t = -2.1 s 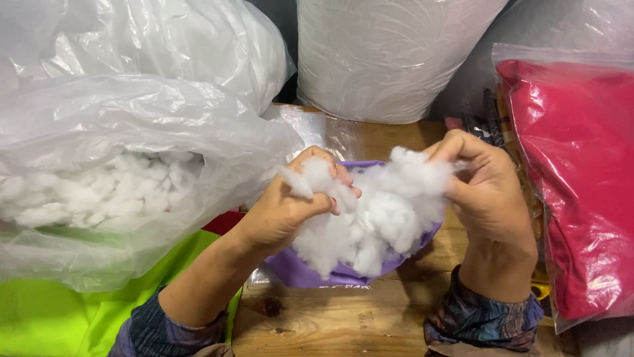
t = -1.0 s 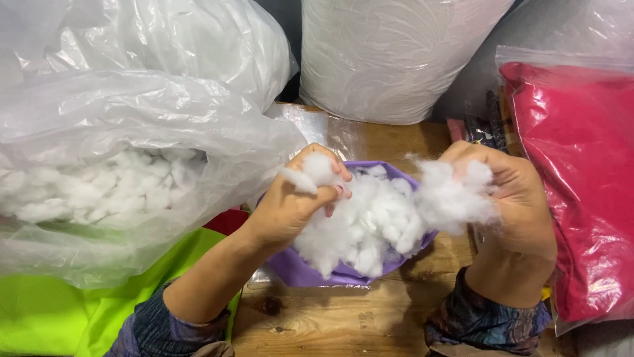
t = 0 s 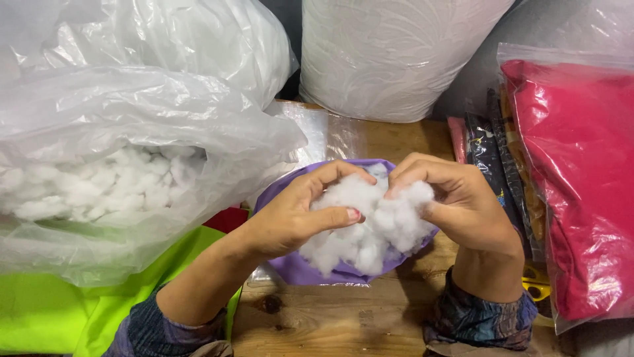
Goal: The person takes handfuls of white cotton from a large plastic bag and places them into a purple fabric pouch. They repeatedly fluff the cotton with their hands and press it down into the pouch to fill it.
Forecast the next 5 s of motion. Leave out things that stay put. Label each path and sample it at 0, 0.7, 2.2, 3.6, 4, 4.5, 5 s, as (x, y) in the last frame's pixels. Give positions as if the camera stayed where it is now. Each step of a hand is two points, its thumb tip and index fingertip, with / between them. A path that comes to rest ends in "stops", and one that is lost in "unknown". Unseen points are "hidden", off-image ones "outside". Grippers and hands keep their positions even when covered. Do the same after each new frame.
white cotton stuffing: (381, 203) (386, 206) (408, 203) (350, 216) (348, 222) (360, 220) (352, 191)
left hand: (359, 215)/(372, 188) (351, 186)/(346, 169) (348, 180)/(336, 200) (338, 186)/(343, 172) (332, 203)/(341, 193) (373, 179)/(383, 152) (357, 219)/(384, 154)
right hand: (405, 199)/(389, 201) (426, 229)/(415, 212) (494, 214)/(470, 196) (363, 221)/(359, 175) (348, 214)/(344, 186) (378, 215)/(390, 154) (376, 197)/(373, 182)

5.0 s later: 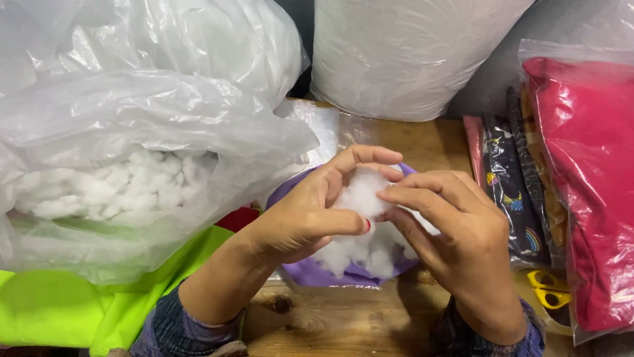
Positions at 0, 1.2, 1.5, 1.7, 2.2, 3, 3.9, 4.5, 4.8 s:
white cotton stuffing: (363, 198) (395, 205) (375, 207) (386, 202) (400, 195) (374, 197) (397, 198) (401, 202) (389, 204)
left hand: (367, 229)/(396, 162) (370, 201)/(375, 184) (382, 201)/(387, 194) (379, 185)/(395, 186) (341, 196)/(361, 141) (352, 209)/(375, 144) (381, 191)/(381, 184) (358, 170)/(359, 170) (369, 194)/(387, 189)
right hand: (388, 207)/(384, 191) (463, 221)/(481, 191) (391, 223)/(394, 217) (408, 201)/(415, 203) (477, 207)/(503, 199) (407, 208)/(397, 196) (423, 222)/(421, 213) (532, 251)/(545, 211) (394, 220)/(386, 195)

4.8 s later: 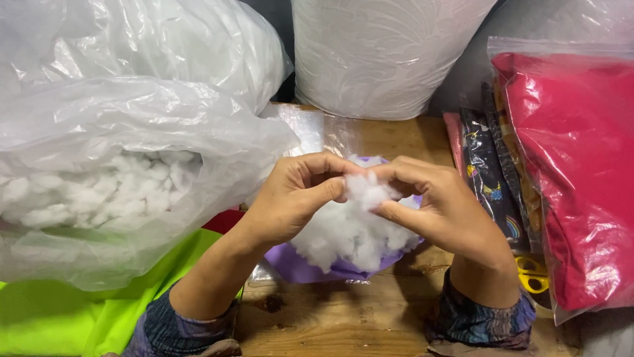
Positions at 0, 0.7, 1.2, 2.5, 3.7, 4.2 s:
white cotton stuffing: (367, 193) (352, 210) (341, 215) (342, 215) (355, 226) (347, 218)
left hand: (347, 185)/(364, 179) (325, 211)/(340, 175) (330, 231)/(328, 193) (335, 228)/(332, 188) (363, 209)/(354, 163) (340, 213)/(334, 181)
right hand: (371, 209)/(362, 185) (385, 204)/(369, 182) (343, 226)/(343, 191) (337, 215)/(338, 185) (374, 198)/(369, 160) (343, 208)/(342, 180)

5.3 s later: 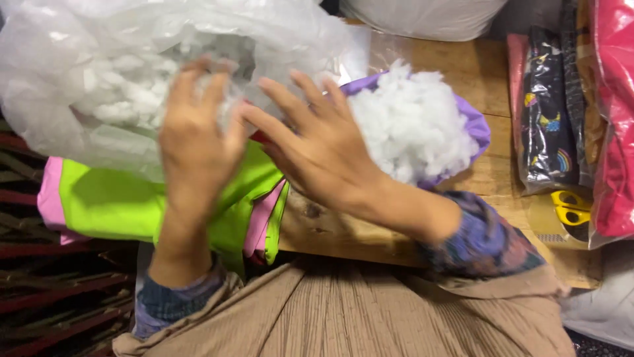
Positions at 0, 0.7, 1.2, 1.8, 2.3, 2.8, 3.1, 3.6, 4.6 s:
handful of white cotton: hidden (198, 82) (180, 61) (237, 64) (410, 55) (402, 70) (405, 69) (413, 87) (412, 89)
left hand: (238, 104)/(233, 71) (192, 90)/(184, 94) (183, 82)/(164, 61) (235, 101)/(188, 61) (351, 71)/(360, 55) (399, 48)/(405, 49) (417, 92)/(417, 26) (423, 116)/(431, 91) (406, 100)/(409, 86)
right hand: (259, 141)/(247, 109) (222, 74)/(225, 82) (174, 83)/(180, 83) (231, 79)/(216, 61) (393, 72)/(411, 54) (402, 118)/(389, 64) (429, 100)/(418, 78) (422, 100)/(432, 55) (527, 93)/(529, 84)

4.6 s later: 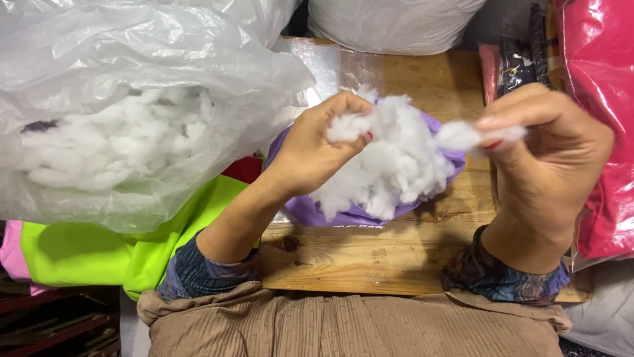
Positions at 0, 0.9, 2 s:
handful of white cotton: (371, 127) (359, 120) (364, 129)
left hand: (369, 134)/(371, 120) (348, 135)/(369, 77) (347, 145)/(375, 92)
right hand: (486, 137)/(489, 124) (423, 124)/(433, 121) (383, 136)/(391, 128)

